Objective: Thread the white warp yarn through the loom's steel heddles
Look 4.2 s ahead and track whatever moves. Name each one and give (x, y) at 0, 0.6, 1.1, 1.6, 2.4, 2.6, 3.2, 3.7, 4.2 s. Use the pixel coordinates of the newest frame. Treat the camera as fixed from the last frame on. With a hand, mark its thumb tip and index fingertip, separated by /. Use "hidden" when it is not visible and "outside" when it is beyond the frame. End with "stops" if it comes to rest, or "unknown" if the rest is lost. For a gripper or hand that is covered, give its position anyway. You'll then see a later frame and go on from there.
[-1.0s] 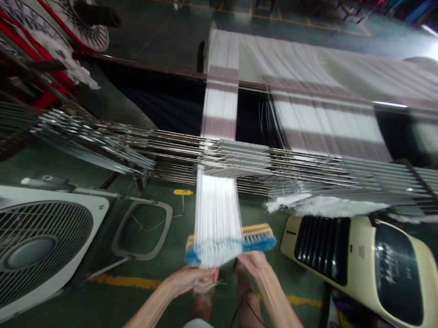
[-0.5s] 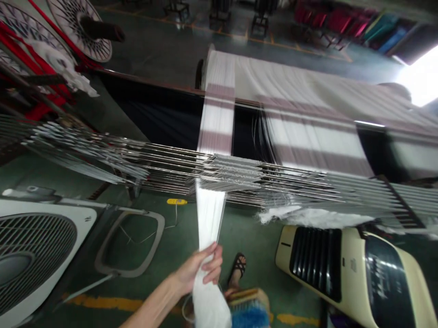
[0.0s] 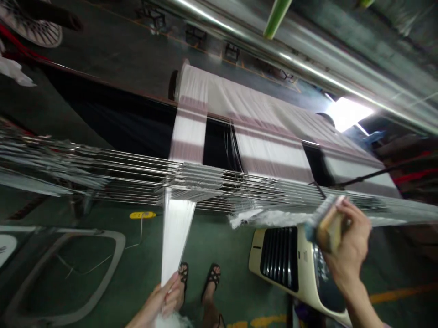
wooden brush with blue bristles: (327, 226) (311, 190) stops
white warp yarn bundle: (175, 246) (179, 255) (178, 243) (172, 227) (183, 227) (178, 228) (176, 207) stops
white warp yarn bundle: (246, 218) (246, 218) (246, 218) (246, 218) (246, 218) (246, 218) (246, 218) (241, 219) (265, 237)
left hand: (178, 274)/(172, 293) (157, 291)/(166, 313) unknown
right hand: (322, 226)/(333, 207) (203, 257)/(201, 258) (147, 327)/(145, 316) outside (175, 277)/(179, 261) (176, 273)/(173, 257) (246, 244)/(243, 243) (249, 220)/(246, 219) (254, 221)/(252, 225)

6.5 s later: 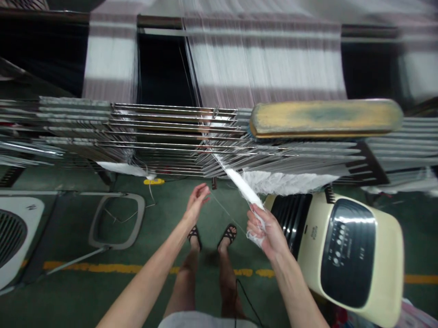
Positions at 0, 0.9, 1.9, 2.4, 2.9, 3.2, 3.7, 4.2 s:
white warp yarn bundle: (247, 194) (248, 197) (235, 199) (248, 211) (221, 213) (221, 208) (221, 204) (221, 201)
left hand: (208, 188)/(209, 185) (234, 198)/(233, 208) (244, 215)/(239, 222) (237, 251)/(242, 234) (234, 187)/(230, 185) (231, 199)/(225, 209) (223, 198)/(213, 210) (224, 199)/(217, 209)
right hand: (254, 206)/(257, 214) (252, 209)/(251, 214) (274, 241)/(273, 234) (250, 208)/(234, 218) (221, 237)/(213, 254) (227, 242)/(219, 240) (274, 174)/(273, 164) (271, 171)/(269, 161)

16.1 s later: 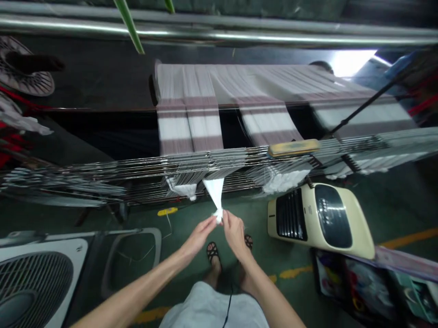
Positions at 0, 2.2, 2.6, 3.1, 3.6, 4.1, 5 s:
white warp yarn bundle: (216, 196) (265, 176) stops
white warp yarn bundle: (283, 181) (290, 190) (287, 190) (279, 187) (279, 186) (274, 188) (274, 188)
right hand: (225, 212)/(221, 221) (297, 191)/(291, 197) (295, 205)/(293, 213) (305, 172)/(300, 168) (304, 168)/(300, 163) (301, 169)/(297, 165) (299, 169)/(295, 164)

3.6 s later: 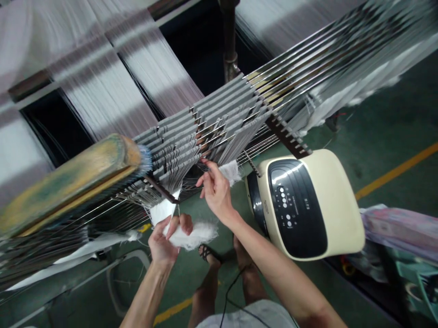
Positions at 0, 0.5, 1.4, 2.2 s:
white warp yarn bundle: (172, 223) (173, 220) (176, 217) (160, 229)
left hand: (174, 218)/(168, 239) (175, 216)/(168, 236) (176, 216)/(171, 235) (156, 222)/(147, 244)
right hand: (205, 173)/(201, 161) (204, 174)/(198, 166) (202, 175)/(195, 164) (220, 224)/(214, 213)

